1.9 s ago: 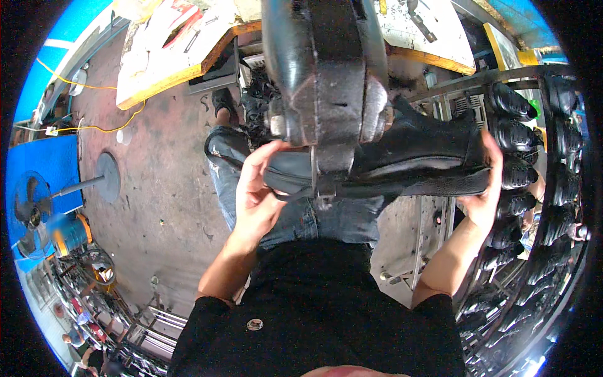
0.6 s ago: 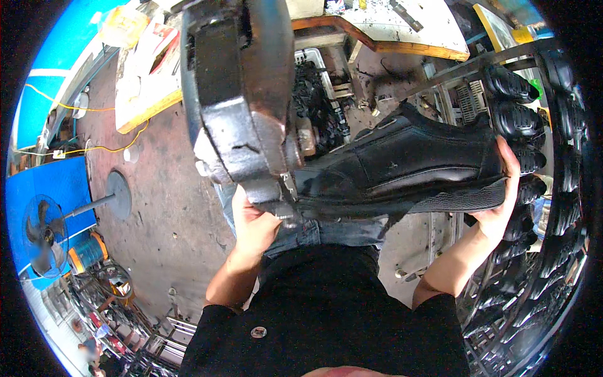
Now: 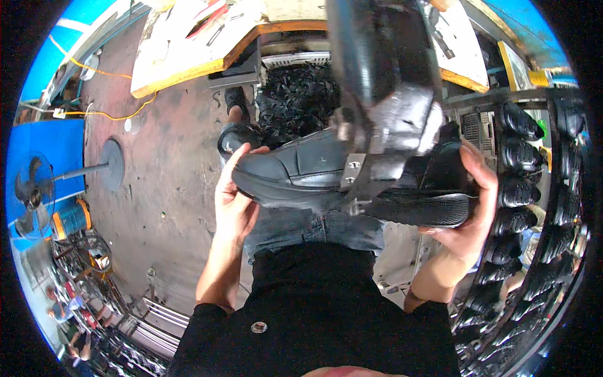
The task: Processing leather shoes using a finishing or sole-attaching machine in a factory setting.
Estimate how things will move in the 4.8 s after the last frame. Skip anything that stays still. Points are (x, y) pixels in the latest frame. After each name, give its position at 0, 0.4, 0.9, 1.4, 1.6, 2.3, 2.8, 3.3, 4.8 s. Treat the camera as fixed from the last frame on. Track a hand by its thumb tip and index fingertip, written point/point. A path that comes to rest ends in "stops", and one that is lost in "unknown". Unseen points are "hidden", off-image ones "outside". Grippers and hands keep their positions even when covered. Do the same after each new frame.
black leather shoe: (339, 177) (285, 172) (326, 191) (316, 188) (300, 183) (337, 182) (345, 182) (350, 184) (471, 325)
left hand: (255, 185)/(242, 145) (188, 204)/(160, 167) (311, 212)/(323, 138) (320, 226)/(317, 176) (304, 224)/(280, 173) (335, 222)/(318, 175) (326, 219)/(305, 158) (321, 211)/(283, 153) (327, 216)/(339, 198)
right hand: (408, 241)/(463, 152) (344, 225)/(378, 149) (339, 218)/(354, 150) (325, 216)/(345, 157) (329, 215)/(335, 163) (358, 210)/(367, 156) (376, 210)/(381, 157) (396, 212)/(385, 160) (438, 338)/(449, 342)

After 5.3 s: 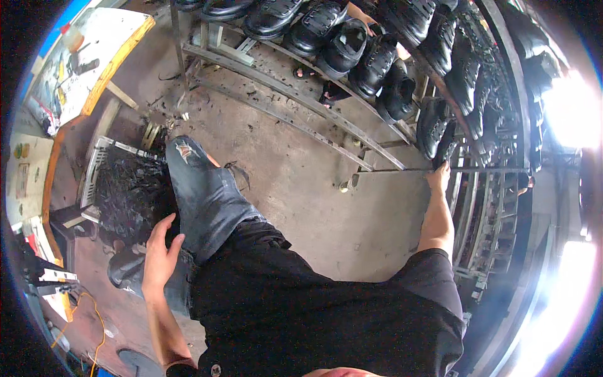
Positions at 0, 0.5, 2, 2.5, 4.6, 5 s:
black leather shoe: (445, 147) (339, 204) (105, 226) (94, 274) (114, 234) (133, 197)
left hand: (181, 237)/(173, 217) (179, 241)/(166, 223) (115, 303)/(97, 271) (109, 333)/(89, 322) (111, 297)/(95, 275) (126, 267)/(89, 240)
right hand: (434, 168)/(444, 157) (340, 201)/(338, 201) (126, 170)/(122, 99) (123, 244)/(95, 201) (164, 158)/(123, 108) (185, 142)/(175, 93)

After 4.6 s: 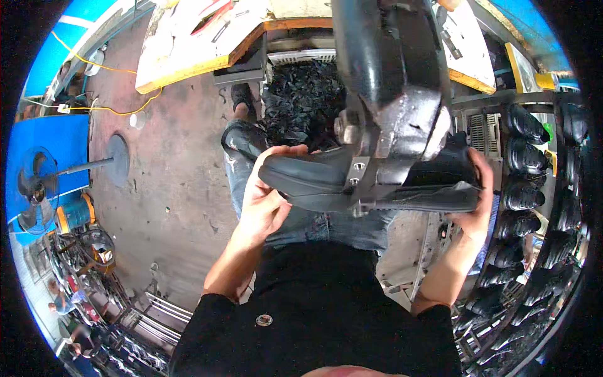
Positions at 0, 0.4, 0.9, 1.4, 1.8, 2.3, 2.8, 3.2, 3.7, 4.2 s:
black leather shoe: (372, 181) (408, 189) (408, 189) (414, 183) (401, 190) (404, 184) (394, 183) (338, 177) (308, 173) (334, 189)
left hand: (291, 193)/(286, 146) (361, 221)/(369, 161) (362, 225)/(352, 162) (356, 215)/(356, 157) (360, 225)/(353, 162) (348, 217)/(332, 155) (312, 191)/(298, 140) (258, 182)/(252, 143) (298, 226)/(277, 149) (329, 221)/(317, 148)
right hand: (447, 212)/(469, 149) (455, 219)/(468, 171) (460, 221)/(477, 171) (464, 214)/(482, 165) (443, 216)/(458, 168) (448, 211)/(467, 164) (455, 219)/(490, 163) (408, 229)/(443, 156) (344, 218)/(362, 152) (338, 223)/(387, 148)

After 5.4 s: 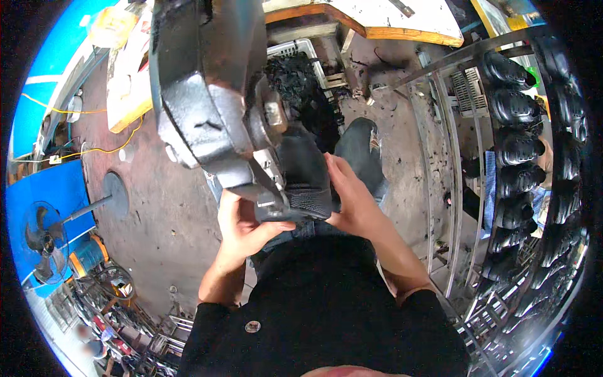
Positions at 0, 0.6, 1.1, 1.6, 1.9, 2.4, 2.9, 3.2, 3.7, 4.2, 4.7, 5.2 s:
black leather shoe: (303, 179) (304, 180) (318, 178) (332, 175) (299, 196) (253, 182) (256, 198) (340, 204) (391, 204) (296, 183) (302, 179) (302, 176)
left hand: (293, 227)/(253, 181) (272, 210)/(232, 178) (302, 224)/(251, 163) (296, 210)/(250, 162) (259, 185)/(280, 159) (211, 194)/(250, 174) (208, 213)/(251, 191) (310, 228)/(319, 182) (350, 231)/(366, 188) (305, 210)/(290, 159) (298, 211)/(292, 154) (290, 201)/(280, 163)
right hand: (316, 213)/(321, 155) (363, 215)/(333, 159) (358, 207)/(348, 155) (400, 207)/(354, 150) (359, 199)/(330, 148) (310, 222)/(293, 196) (300, 225)/(283, 197) (388, 205)/(377, 177) (372, 241)/(432, 199) (306, 202)/(311, 156) (294, 192)/(298, 148) (304, 186)/(300, 145)

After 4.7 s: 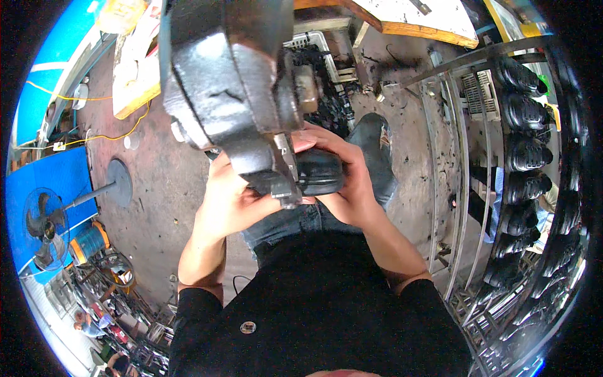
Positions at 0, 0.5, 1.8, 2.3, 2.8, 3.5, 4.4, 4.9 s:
black leather shoe: (313, 172) (313, 169) (329, 158) (349, 182) (489, 337) hidden hidden hidden
wheeled metal rack of black shoes: (155, 347) (155, 347) (155, 347) (155, 347) (155, 347) (155, 347) (155, 347) outside
left hand: (307, 205)/(304, 145) (299, 194)/(291, 155) (312, 201)/(298, 146) (316, 177)/(334, 159) (344, 205)/(348, 197) (387, 189)/(379, 177) outside outside
right hand: (304, 186)/(310, 139) (314, 180)/(313, 137) (353, 178)/(335, 136) (368, 208)/(367, 168) (482, 341)/(496, 344) (517, 138)/(520, 136) (234, 175)/(232, 163) (185, 353)/(186, 352)

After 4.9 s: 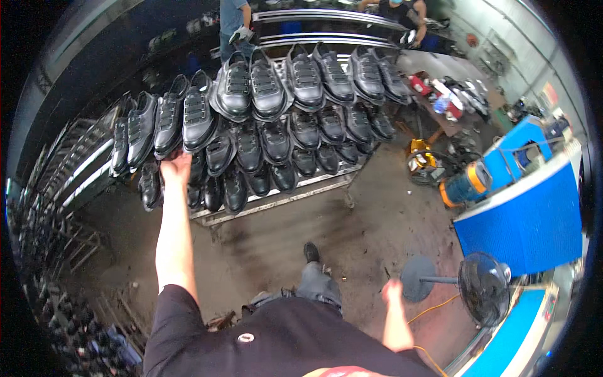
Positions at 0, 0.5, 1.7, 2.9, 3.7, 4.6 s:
wheeled metal rack of black shoes: (264, 146) (246, 162) (257, 167) (243, 181) (201, 214) (201, 214)
left hand: (153, 153)/(162, 144) (159, 167)/(168, 163) (161, 208)/(156, 200) (266, 255)/(256, 251) (385, 251)/(381, 255) (386, 264)/(382, 269)
right hand: (382, 277)/(380, 280) (399, 92)/(393, 96) (335, 67)/(331, 58) (287, 71)/(278, 75) (322, 154)/(313, 147) unknown

